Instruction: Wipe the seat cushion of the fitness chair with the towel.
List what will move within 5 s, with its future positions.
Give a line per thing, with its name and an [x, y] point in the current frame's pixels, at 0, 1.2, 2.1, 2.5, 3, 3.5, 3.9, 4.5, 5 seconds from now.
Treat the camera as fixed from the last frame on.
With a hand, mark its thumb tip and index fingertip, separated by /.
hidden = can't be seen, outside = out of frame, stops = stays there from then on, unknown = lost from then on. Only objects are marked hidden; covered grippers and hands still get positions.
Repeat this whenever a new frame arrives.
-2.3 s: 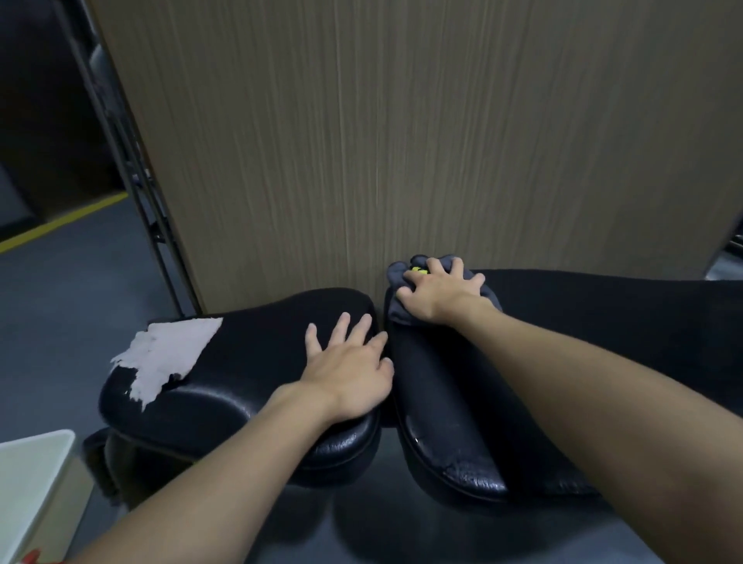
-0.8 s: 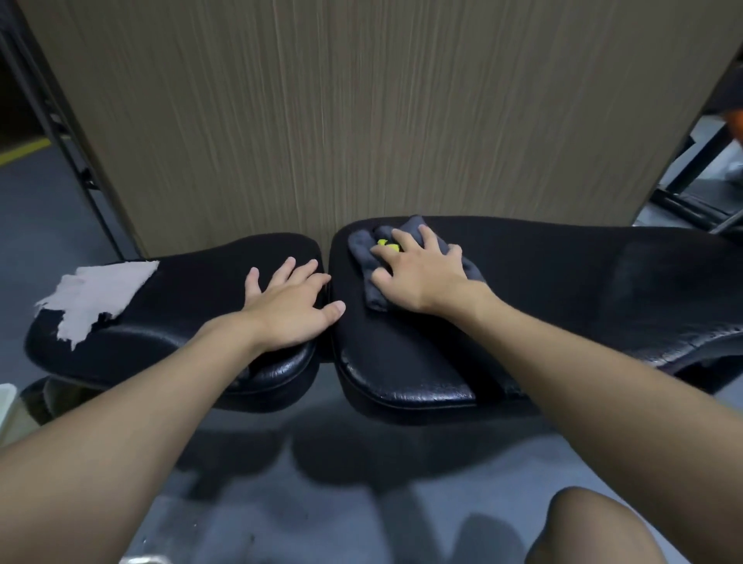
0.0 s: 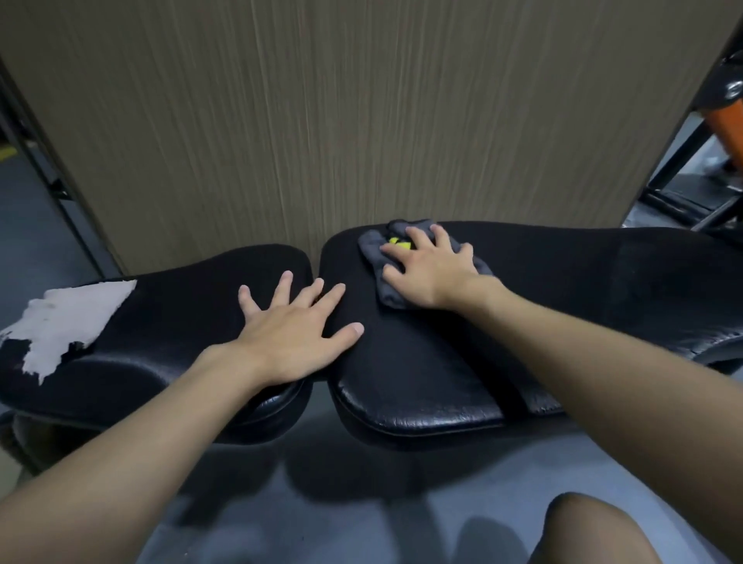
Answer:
dark gray towel with yellow patch: [402, 258] [454, 316] [479, 278] [539, 343] [479, 237] [509, 261] [573, 320] [499, 227] [592, 318]
left hand: [360, 323]/[342, 279] [391, 310]/[387, 286] [445, 319]/[422, 290] [444, 302]/[455, 270] [520, 322]/[474, 287] [503, 315]/[469, 288] [473, 310]/[469, 284] [542, 326]/[484, 285] [490, 315]/[477, 287]
right hand: [387, 266]/[381, 251] [432, 323]/[423, 293] [463, 288]/[445, 268] [520, 378]/[492, 330] [466, 246]/[455, 231] [496, 272]/[475, 253] [570, 349]/[524, 311] [487, 236]/[476, 225] [596, 343]/[546, 308]

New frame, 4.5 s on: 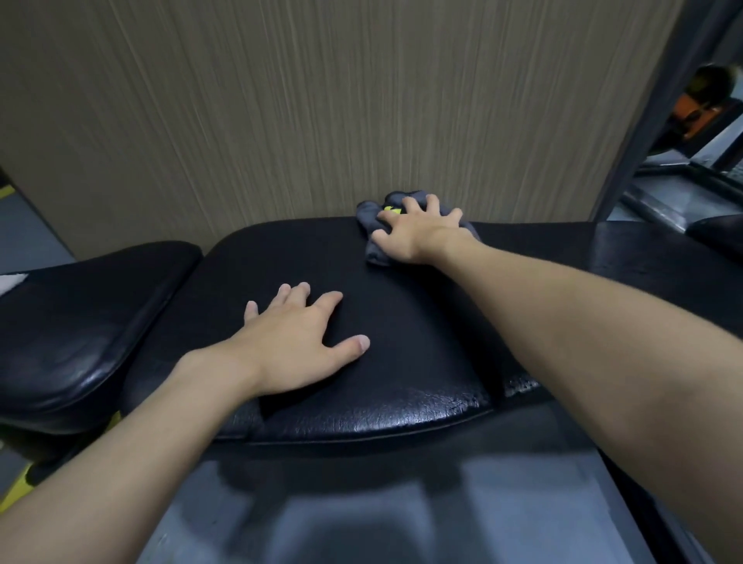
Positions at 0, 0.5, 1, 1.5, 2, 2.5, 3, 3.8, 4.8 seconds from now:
dark gray towel with yellow patch: [401, 222] [415, 332] [418, 241] [430, 265] [453, 316] [446, 222] [490, 319] [494, 248] [531, 236]
left hand: [368, 338]/[340, 288] [320, 322]/[328, 291] [387, 333]/[369, 283] [380, 327]/[370, 285] [367, 307]/[367, 269] [429, 336]/[392, 279] [425, 324]/[393, 279] [462, 326]/[420, 271] [510, 330]/[469, 273]
right hand: [378, 233]/[382, 220] [390, 363]/[379, 317] [396, 249]/[392, 232] [405, 276]/[397, 252] [430, 339]/[413, 301] [430, 230]/[425, 216] [466, 351]/[452, 306] [476, 258]/[464, 236] [512, 243]/[504, 228]

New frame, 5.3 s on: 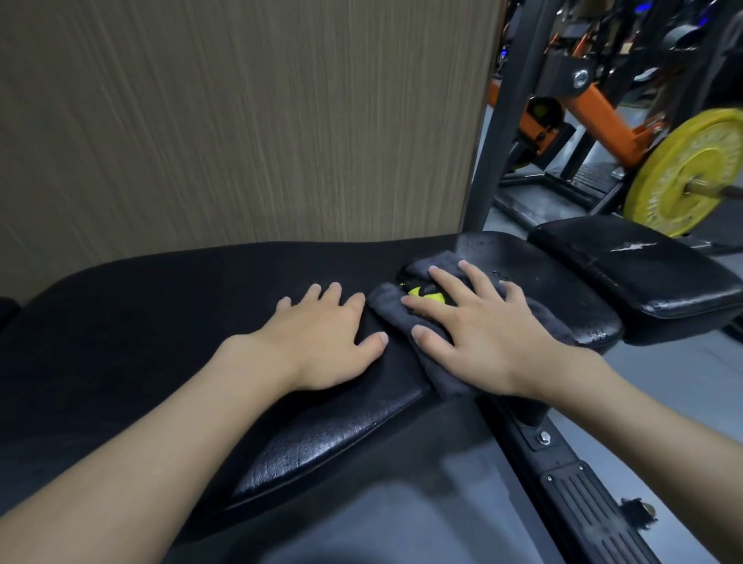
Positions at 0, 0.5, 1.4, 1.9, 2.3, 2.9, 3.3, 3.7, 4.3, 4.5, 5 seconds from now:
dark gray towel with yellow patch: [441, 312] [437, 240] [483, 236] [547, 290] [480, 247] [265, 260] [83, 296] [200, 310] [506, 275] [534, 290] [349, 357]
left hand: [387, 332]/[360, 286] [420, 348]/[381, 287] [445, 336]/[418, 284] [433, 333]/[411, 285] [339, 322]/[327, 283] [99, 369]/[118, 325] outside [147, 385]/[143, 369] [354, 355]/[347, 327] [312, 352]/[334, 328] [141, 385]/[177, 359]
right hand: [417, 325]/[404, 291] [416, 243]/[413, 233] [464, 235]/[457, 226] [531, 300]/[529, 266] [458, 250]/[464, 237] [229, 269]/[247, 254] [31, 318]/[59, 288] [167, 327]/[167, 301] [481, 280]/[473, 260] [505, 293]/[501, 272] [296, 370]/[313, 329]

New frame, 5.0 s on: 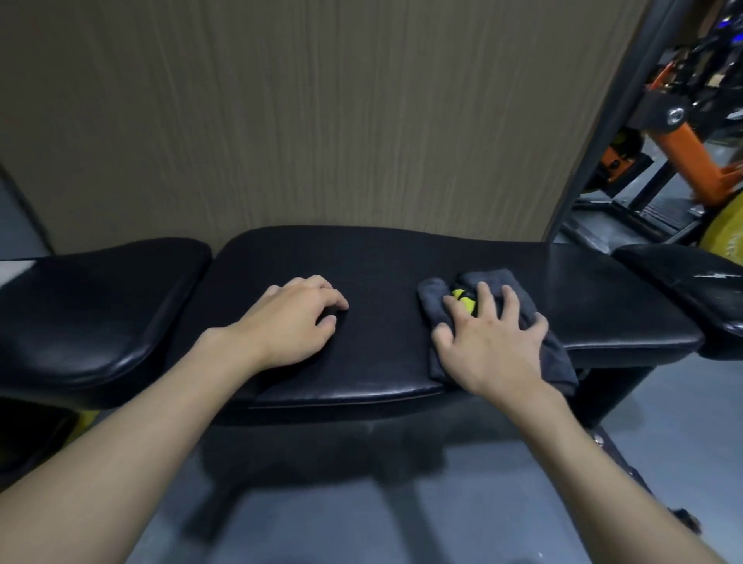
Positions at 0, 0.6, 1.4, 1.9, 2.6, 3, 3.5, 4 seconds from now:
dark gray towel with yellow patch: [479, 320] [219, 353] [340, 364] [503, 344] [639, 293] [629, 284] [567, 249] [452, 241]
left hand: [335, 313]/[352, 300] [167, 293]/[191, 289] [292, 287]/[309, 304] [437, 292]/[425, 314] [500, 297]/[487, 277] [480, 294]/[445, 250] [472, 299]/[442, 248] [428, 271]/[415, 242]
right hand: [442, 321]/[446, 296] [141, 385]/[160, 324] [315, 427]/[311, 373] [482, 385]/[493, 341] [615, 282]/[631, 275] [596, 280]/[614, 270] [544, 241]/[549, 248] [428, 232]/[437, 243]

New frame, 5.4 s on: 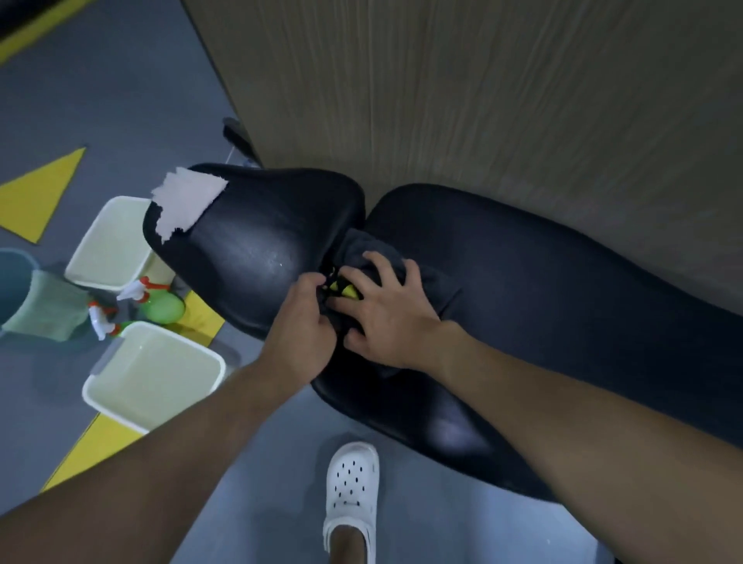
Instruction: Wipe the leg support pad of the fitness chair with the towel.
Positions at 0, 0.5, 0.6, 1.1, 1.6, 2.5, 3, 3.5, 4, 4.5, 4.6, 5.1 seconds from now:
dark gray towel with yellow patch: [374, 291] [640, 421] [724, 455] outside outside outside outside outside outside outside outside outside
left hand: [313, 318]/[323, 278] [564, 403]/[588, 362] [652, 427]/[681, 385] outside outside outside outside outside outside outside outside outside
right hand: [342, 330]/[326, 296] [616, 452]/[606, 398] [703, 489]/[697, 432] outside outside outside outside outside outside outside outside outside

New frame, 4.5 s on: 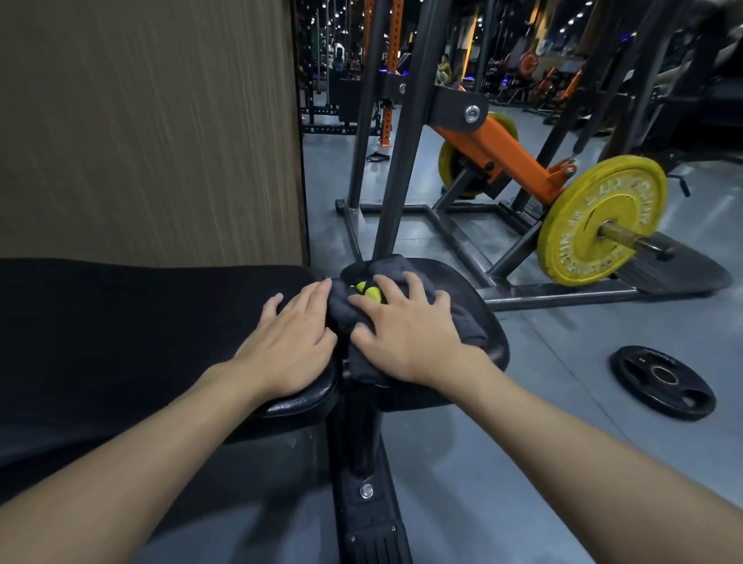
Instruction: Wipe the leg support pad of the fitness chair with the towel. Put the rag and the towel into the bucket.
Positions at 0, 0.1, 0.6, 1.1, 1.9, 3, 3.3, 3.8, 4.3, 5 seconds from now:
dark gray towel with yellow patch: [391, 308] [400, 307] [424, 332] [493, 349] [409, 268] [397, 345] [403, 327] [357, 293] outside outside
left hand: [326, 323]/[327, 275] [326, 323]/[327, 275] [320, 323]/[335, 279] [359, 334]/[355, 299] [353, 325]/[351, 282] [330, 296]/[334, 277] [328, 294]/[339, 286] [317, 213]/[340, 249] outside outside
right hand: [354, 320]/[350, 291] [381, 315]/[373, 287] [385, 356]/[392, 334] [501, 358]/[498, 328] [388, 252]/[388, 260] [375, 392]/[354, 384] [379, 341]/[358, 320] [354, 246]/[339, 244] outside outside

